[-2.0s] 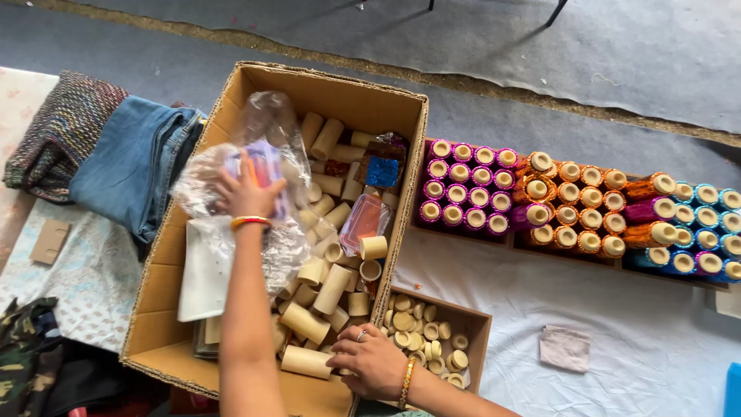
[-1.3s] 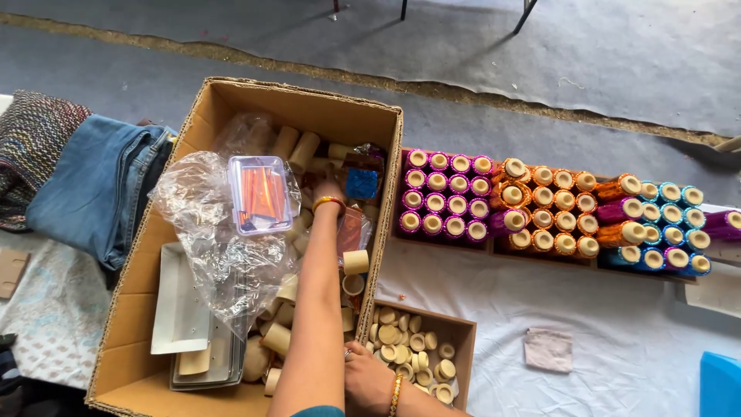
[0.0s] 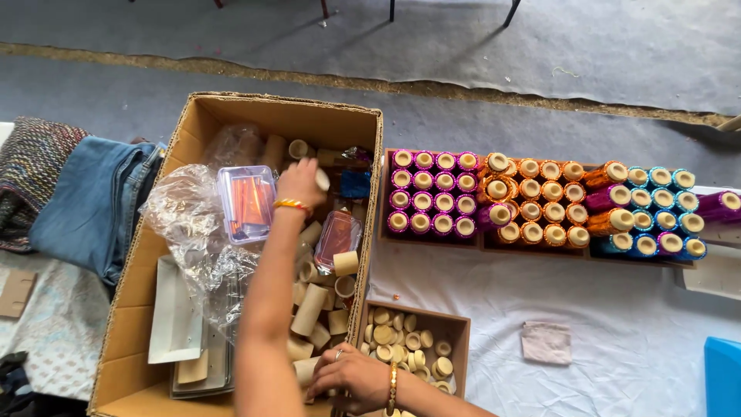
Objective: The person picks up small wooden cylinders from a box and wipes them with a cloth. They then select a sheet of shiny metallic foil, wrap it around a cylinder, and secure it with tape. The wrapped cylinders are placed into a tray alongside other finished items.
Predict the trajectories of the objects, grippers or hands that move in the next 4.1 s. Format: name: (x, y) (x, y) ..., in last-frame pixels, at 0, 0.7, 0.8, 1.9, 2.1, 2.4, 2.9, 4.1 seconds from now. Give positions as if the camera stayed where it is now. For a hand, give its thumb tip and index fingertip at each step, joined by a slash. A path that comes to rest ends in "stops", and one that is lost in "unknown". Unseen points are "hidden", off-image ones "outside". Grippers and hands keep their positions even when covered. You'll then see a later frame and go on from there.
hollow wooden cylinder: hidden hidden hidden (310, 190) (254, 215) (221, 306) (556, 298) (560, 303)
hollow wooden cylinder: (317, 181) hidden hidden (333, 181) (286, 207) (270, 292) stops
small pale pink cloth: (545, 343) (545, 343) (545, 343) (545, 343) (545, 343) (545, 343) (545, 343) (577, 301)
left hand: (319, 202)/(313, 175) (342, 185)/(327, 163) (340, 190)/(319, 155) (329, 187)/(296, 136) (281, 231)/(248, 155) (255, 309)/(238, 263) (519, 293)/(524, 278) (567, 313)/(563, 295)
right hand: (341, 404)/(317, 398) (451, 372)/(438, 356) (460, 365)/(448, 345) (461, 364)/(451, 346) (484, 357)/(474, 338) (510, 336)/(504, 318) (556, 317)/(560, 289) (549, 309)/(563, 291)

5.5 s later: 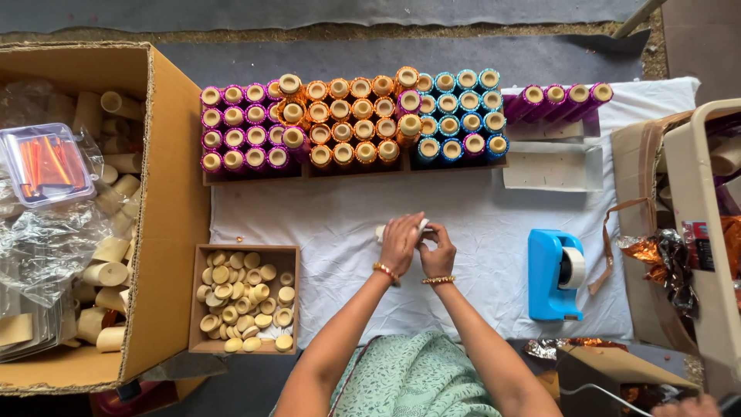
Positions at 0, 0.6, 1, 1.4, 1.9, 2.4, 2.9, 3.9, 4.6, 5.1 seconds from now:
small pale pink cloth: (415, 228) (416, 225) (392, 235) (393, 235) (396, 241) (387, 243) (399, 217) (398, 220) (382, 237) (402, 228)
left hand: (414, 229)/(421, 214) (420, 229)/(427, 210) (403, 240)/(405, 228) (402, 231)/(403, 227) (393, 247)/(396, 228) (390, 237)/(391, 235) (395, 207)/(402, 212) (390, 211)/(400, 211) (383, 226)/(383, 224) (409, 222)/(412, 218)
right hand: (419, 240)/(427, 225) (422, 236)/(425, 230) (416, 250)/(421, 245) (416, 252)/(422, 246) (414, 246)/(419, 243) (414, 262)/(421, 255) (409, 241)/(414, 231) (397, 233)/(400, 226) (407, 256)/(414, 243) (416, 245)/(419, 242)

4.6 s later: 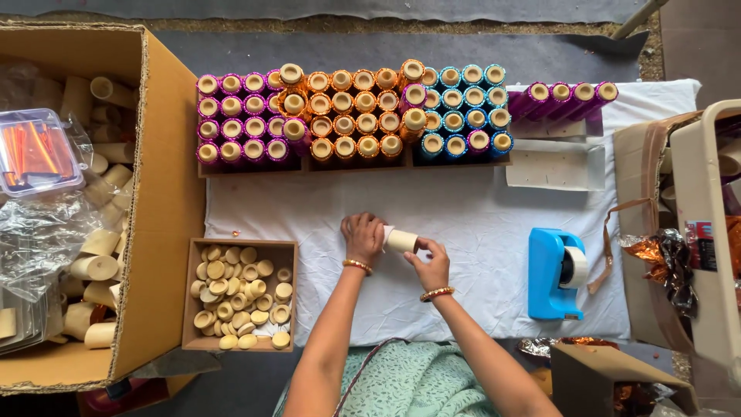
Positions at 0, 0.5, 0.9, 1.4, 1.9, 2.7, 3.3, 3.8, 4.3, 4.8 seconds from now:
hollow wooden cylinder: (394, 239) (407, 229) (404, 238) (401, 242) (401, 248) (404, 245) (404, 246) (399, 253) (410, 233) (406, 243)
small pale pink cloth: (383, 235) (403, 225) (395, 236) (404, 238) (396, 243) (407, 244) (402, 245) (389, 247) (428, 234) (424, 238)
left hand: (384, 224)/(383, 222) (410, 220)/(413, 217) (417, 239)/(424, 218) (426, 252)/(432, 229) (398, 248)/(399, 238) (408, 241)/(410, 234) (408, 241)/(408, 238) (396, 241)/(398, 245) (420, 235)/(428, 226) (422, 240)/(427, 228)
right hand: (408, 254)/(415, 241) (417, 244)/(421, 240) (417, 248)/(421, 246) (422, 250)/(422, 244) (411, 259)/(415, 253) (412, 256)/(417, 253) (412, 257)/(420, 252) (407, 267)/(417, 259) (422, 243)/(428, 234) (419, 254)/(424, 253)

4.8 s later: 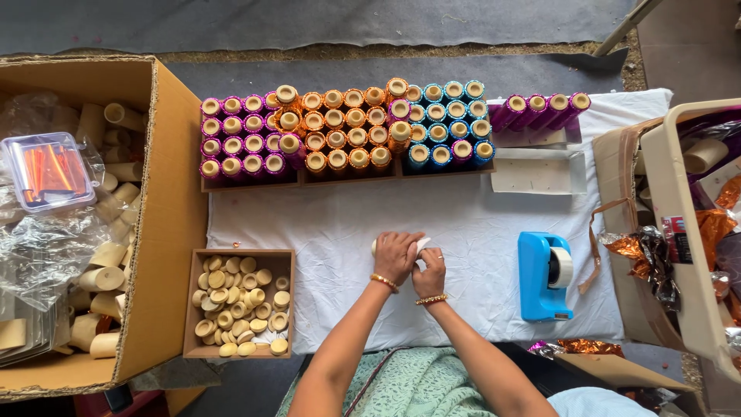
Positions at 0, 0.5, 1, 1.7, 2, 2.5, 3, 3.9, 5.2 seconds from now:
small pale pink cloth: (416, 243) (408, 250) (397, 240) (412, 248) (396, 244) (397, 248) (401, 223) (405, 241) (392, 247)
left hand: (413, 245)/(418, 234) (406, 252)/(409, 244) (398, 243)/(403, 236) (413, 244)/(416, 240) (400, 233)/(403, 242) (383, 232)/(399, 238) (412, 235)/(410, 221) (404, 252)/(404, 240) (399, 258)/(387, 247)
right hand: (412, 260)/(417, 259) (407, 264)/(414, 260) (416, 254)/(424, 252) (410, 260)/(418, 259) (407, 262)/(412, 257) (392, 253)/(403, 239) (403, 239)/(411, 224) (399, 241)/(401, 229) (389, 245)/(393, 234)

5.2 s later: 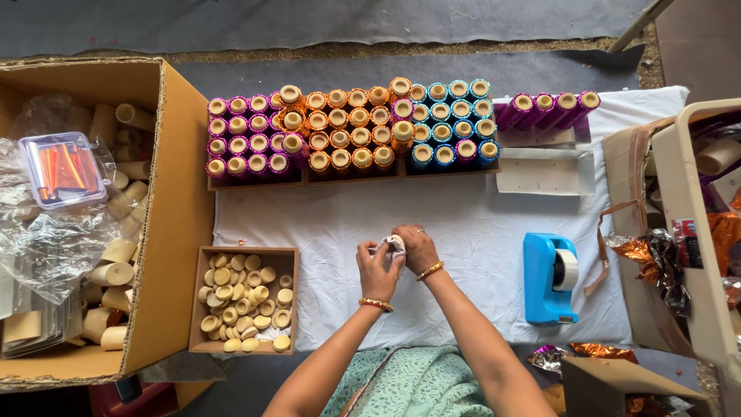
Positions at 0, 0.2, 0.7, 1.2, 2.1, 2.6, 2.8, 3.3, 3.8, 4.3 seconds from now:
left hand: (400, 257)/(388, 245) (402, 252)/(394, 240) (384, 252)/(392, 242) (394, 245)/(387, 240) (394, 252)/(390, 248) (397, 250)/(396, 244) (387, 244)/(392, 242) (393, 242)/(391, 241) (385, 245)/(390, 240) (393, 246)/(390, 241)

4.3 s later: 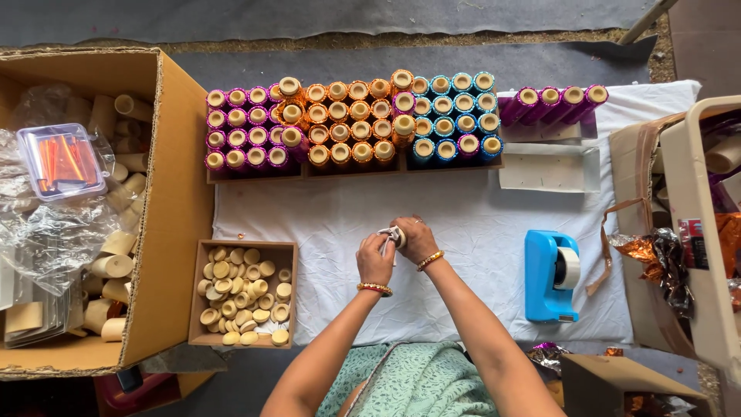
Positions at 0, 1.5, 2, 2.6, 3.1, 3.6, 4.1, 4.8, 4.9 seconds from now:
hollow wooden cylinder: (397, 236) (392, 243) (416, 224) (409, 224) (404, 242) (405, 239) (404, 242) stops
small pale pink cloth: (390, 239) (389, 243) (359, 238) (398, 214) (397, 238) (402, 238) (403, 237) (400, 238) (409, 245)
left hand: (393, 241)/(391, 236) (388, 255)/(386, 252) (357, 232)/(359, 229) (393, 222)/(402, 212) (401, 237)/(400, 228) (401, 241)/(403, 230) (398, 231)/(400, 230) (396, 236)/(396, 225) (414, 249)/(421, 234)
right hand: (389, 236)/(392, 226) (392, 242)/(388, 232) (400, 234)/(409, 210) (407, 236)/(418, 227) (409, 254)/(419, 250) (411, 254)/(419, 250) (415, 255)/(419, 253) stops

